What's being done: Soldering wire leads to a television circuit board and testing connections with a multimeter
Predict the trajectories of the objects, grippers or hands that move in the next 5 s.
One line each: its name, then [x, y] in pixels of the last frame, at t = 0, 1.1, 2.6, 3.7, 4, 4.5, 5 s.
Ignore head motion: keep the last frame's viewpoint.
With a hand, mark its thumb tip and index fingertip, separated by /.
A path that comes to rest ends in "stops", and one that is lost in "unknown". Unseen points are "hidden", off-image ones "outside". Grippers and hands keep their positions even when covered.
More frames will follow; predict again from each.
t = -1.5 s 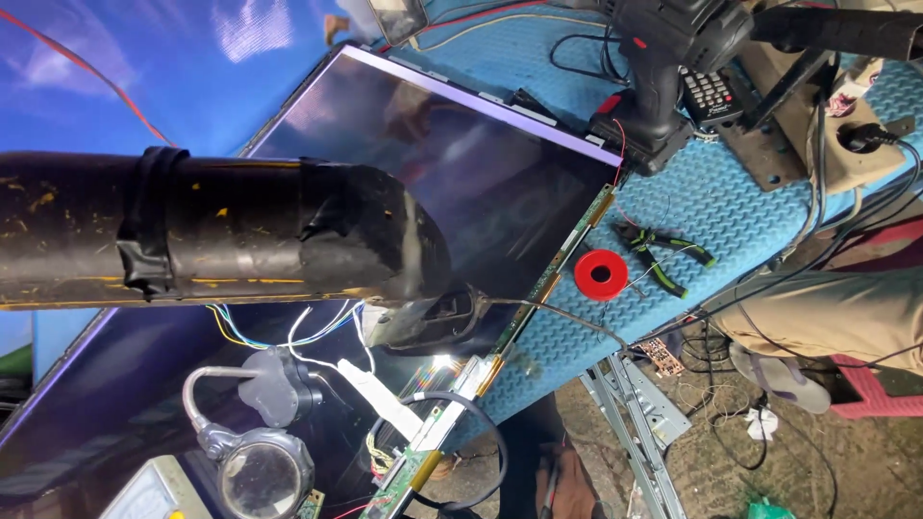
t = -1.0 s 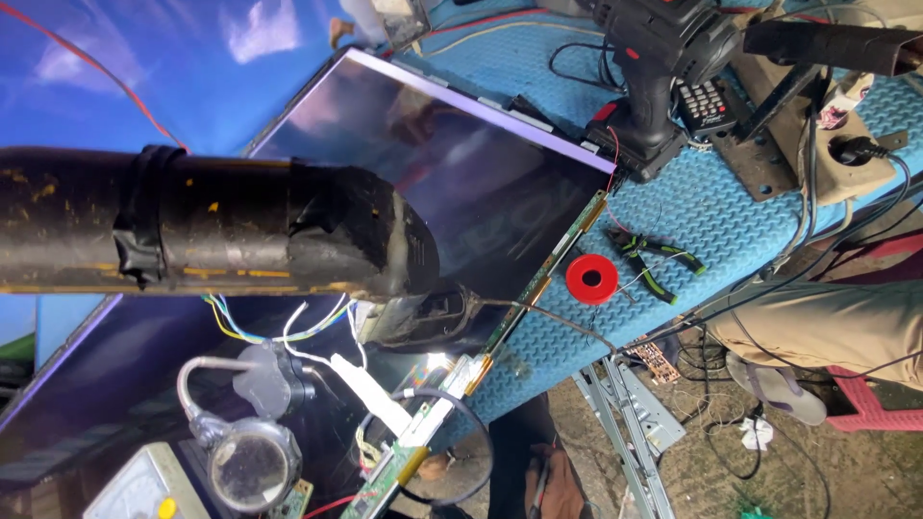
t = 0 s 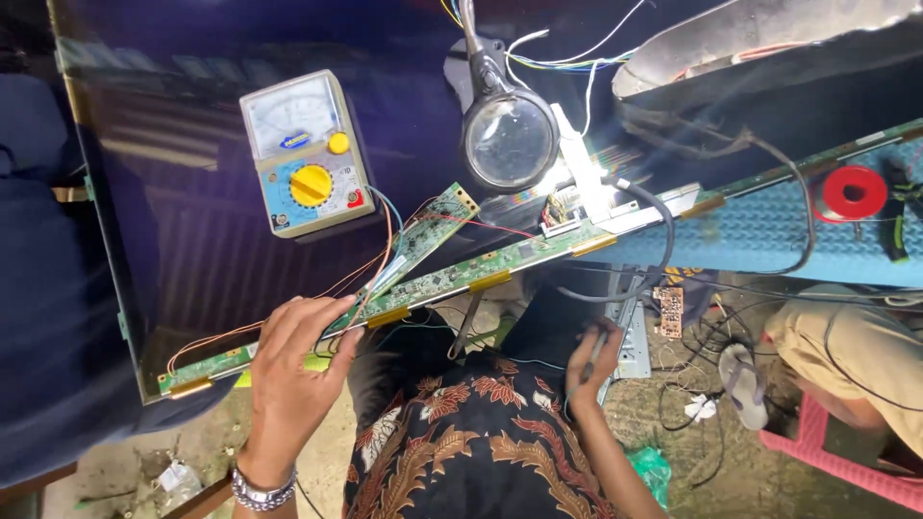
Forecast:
gray multimeter probe with red tip: [593, 355] [591, 377] [599, 377] [408, 317] [348, 298] [93, 311] [90, 323]
left hand: [357, 331]/[351, 300] [502, 285]/[493, 241] [489, 293]/[466, 233] [109, 434]/[100, 417] [77, 398]/[82, 364] [123, 363]/[113, 335] [127, 343]/[121, 322]
right hand: [597, 330]/[598, 323] [589, 328]/[590, 325] [595, 323]/[595, 321] [549, 310]/[549, 311] [313, 291]/[313, 277] [64, 340]/[71, 328] [56, 349]/[66, 346]

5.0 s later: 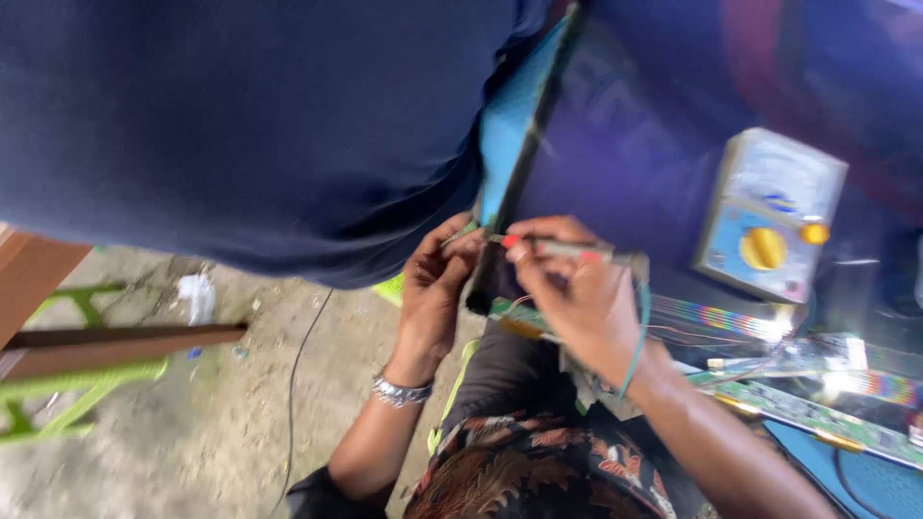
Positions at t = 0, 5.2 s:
left hand: [473, 249]/[464, 219] [465, 233]/[461, 250]
right hand: [518, 249]/[509, 245] [663, 455]/[637, 457]

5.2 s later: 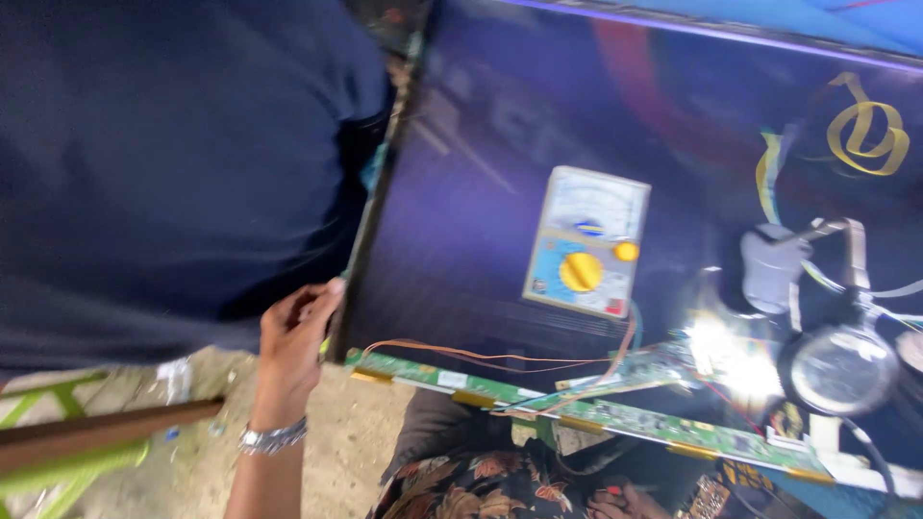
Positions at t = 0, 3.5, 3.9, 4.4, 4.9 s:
left hand: [336, 285]/[333, 301] [330, 293]/[329, 298] [324, 282]/[317, 288] [326, 292]/[324, 296] outside
right hand: [629, 482]/[605, 488] [648, 480]/[618, 495] [636, 494]/[606, 487] [642, 506]/[612, 493] [641, 508]/[614, 497]

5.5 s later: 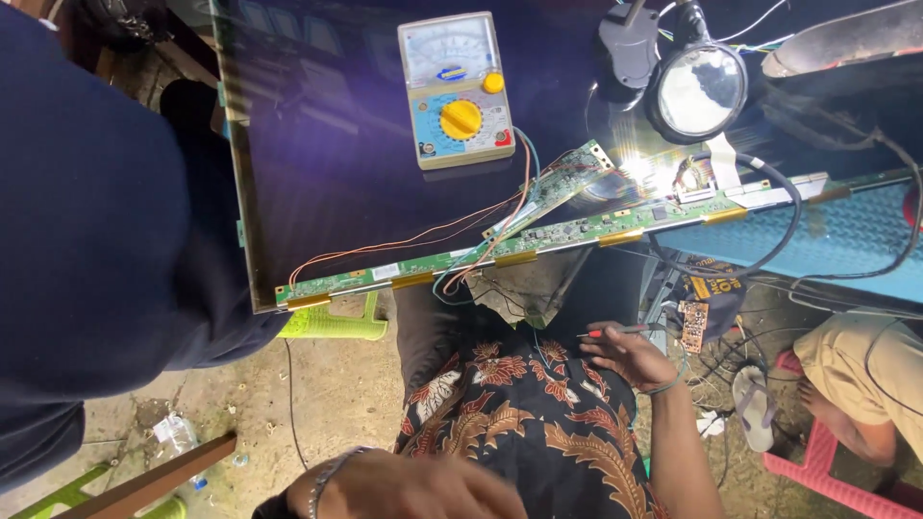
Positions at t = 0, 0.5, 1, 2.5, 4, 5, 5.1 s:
gray multimeter probe with red tip: [626, 330] [656, 297] [608, 270] [604, 269] [611, 275] [592, 284] [594, 282]
left hand: [496, 450]/[486, 407] [478, 285]/[469, 241] [475, 277]/[470, 237] [474, 277]/[471, 237] [479, 277]/[468, 240] [475, 284]/[464, 242] [471, 286]/[462, 249]
right hand: [610, 329]/[589, 329] [593, 294]/[584, 270] [556, 255]/[551, 241] [554, 251]/[547, 242] [556, 263]/[554, 252] [533, 275]/[539, 253] [538, 272]/[544, 254]

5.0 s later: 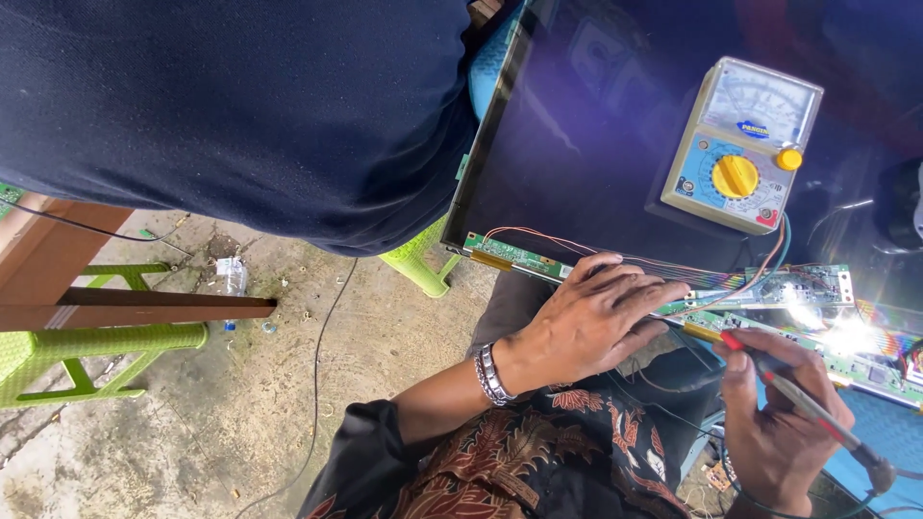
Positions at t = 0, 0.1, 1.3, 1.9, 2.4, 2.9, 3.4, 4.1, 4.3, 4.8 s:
gray multimeter probe with red tip: [800, 399] [803, 398] [805, 412] [809, 415] [798, 420] [804, 426] [830, 446] [873, 485] [911, 504] outside
left hand: [662, 326]/[685, 285] [659, 326]/[679, 289] [432, 175]/[440, 148] [428, 170]/[436, 143] [428, 161]/[437, 135] [443, 154]/[447, 126] [441, 155]/[444, 129] [473, 164]/[467, 131] [582, 219]/[585, 183] [784, 366]/[834, 315]
right hand: [734, 353]/[746, 335] [739, 353]/[749, 338] [755, 364]/[761, 354] [759, 368]/[761, 355] [752, 380]/[756, 363] [761, 383]/[760, 369] [780, 400]/[781, 382] [824, 437]/[825, 422] [861, 445]/[865, 432] [884, 444]/[892, 427]

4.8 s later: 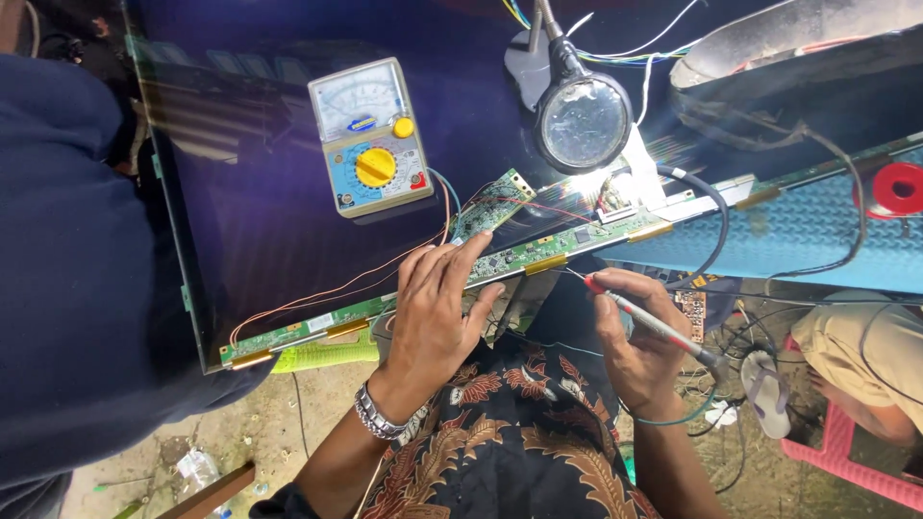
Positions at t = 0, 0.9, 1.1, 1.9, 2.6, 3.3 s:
gray multimeter probe with red tip: [649, 320] [533, 323] stops
left hand: [499, 287]/[487, 232] [476, 284]/[468, 231] stops
right hand: [600, 295]/[599, 277] [490, 298]/[487, 276] [481, 299]/[479, 280] [486, 298]/[485, 284] stops

